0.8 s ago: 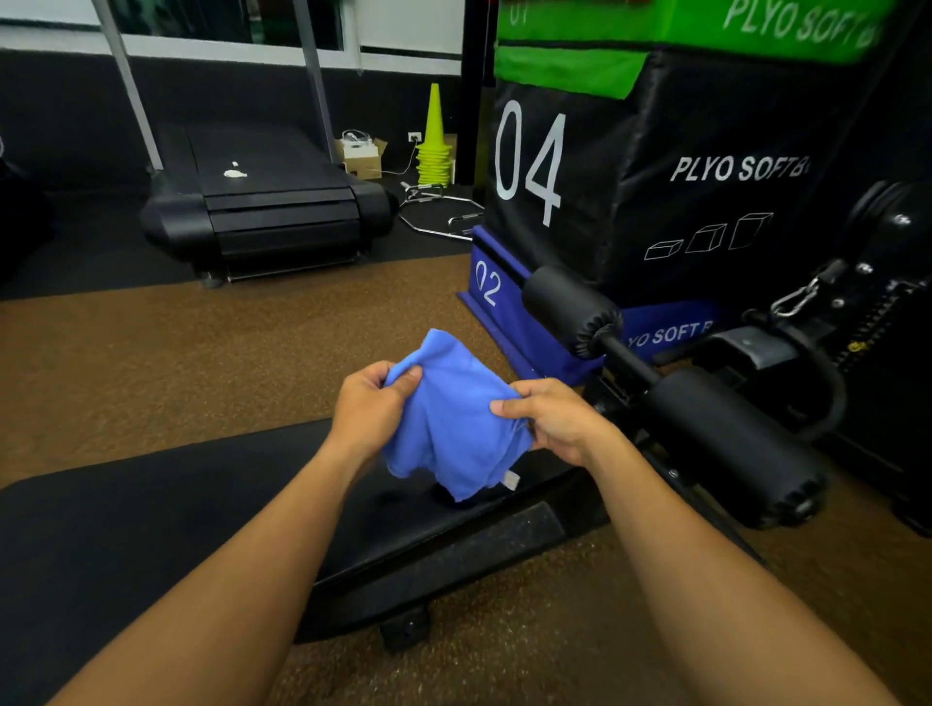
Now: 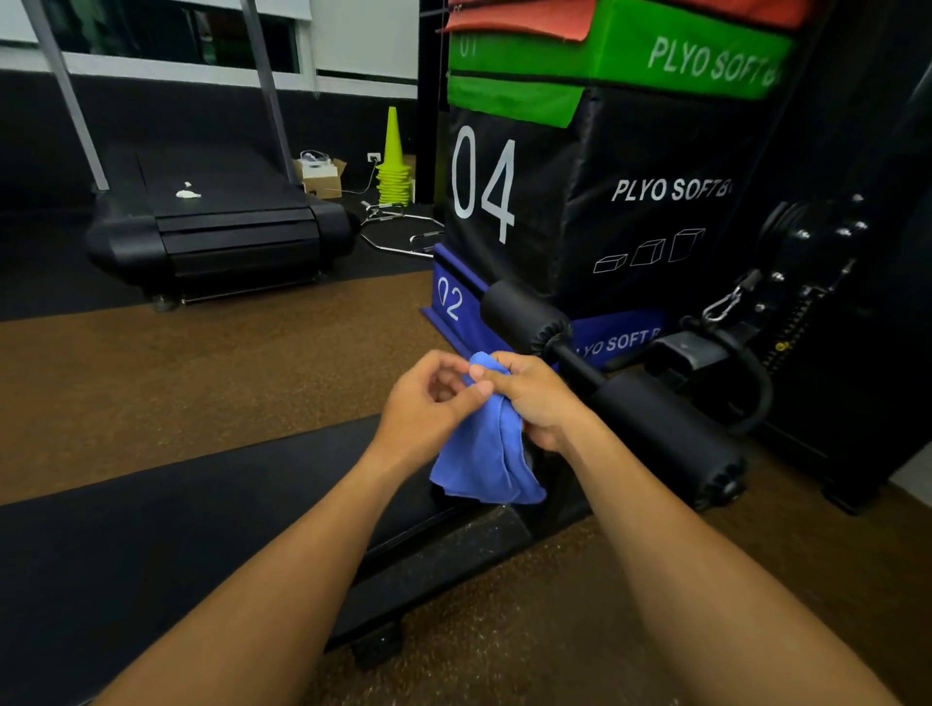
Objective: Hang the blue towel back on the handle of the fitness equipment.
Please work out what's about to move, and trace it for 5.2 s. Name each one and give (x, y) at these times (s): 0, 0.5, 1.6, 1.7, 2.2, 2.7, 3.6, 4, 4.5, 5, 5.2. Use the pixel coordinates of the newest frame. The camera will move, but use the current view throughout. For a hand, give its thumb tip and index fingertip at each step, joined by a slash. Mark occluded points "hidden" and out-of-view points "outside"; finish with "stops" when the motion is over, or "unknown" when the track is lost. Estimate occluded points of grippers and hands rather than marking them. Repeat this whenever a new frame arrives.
blue towel: (485, 441) (519, 443) (596, 442) (598, 441) (641, 453) (666, 423) (662, 433) (659, 426) (649, 436) (665, 434) (676, 441)
left hand: (487, 385)/(473, 370) (527, 402)/(528, 349) (581, 395)/(582, 384) (577, 392)/(588, 383) (551, 375)/(570, 367) (541, 397)/(544, 415) (569, 441)/(572, 436) (574, 459)/(577, 452) (589, 472)/(588, 474) (612, 422)/(604, 403) (647, 392)/(654, 380)
right hand: (469, 368)/(466, 377) (517, 384)/(505, 382) (608, 376)/(600, 378) (616, 374)/(609, 377) (719, 345)/(717, 348) (778, 331)/(779, 333) (737, 381)/(754, 391) (746, 362)/(763, 377) (724, 397)/(745, 412) (678, 361)/(681, 392) (651, 370)/(657, 390)

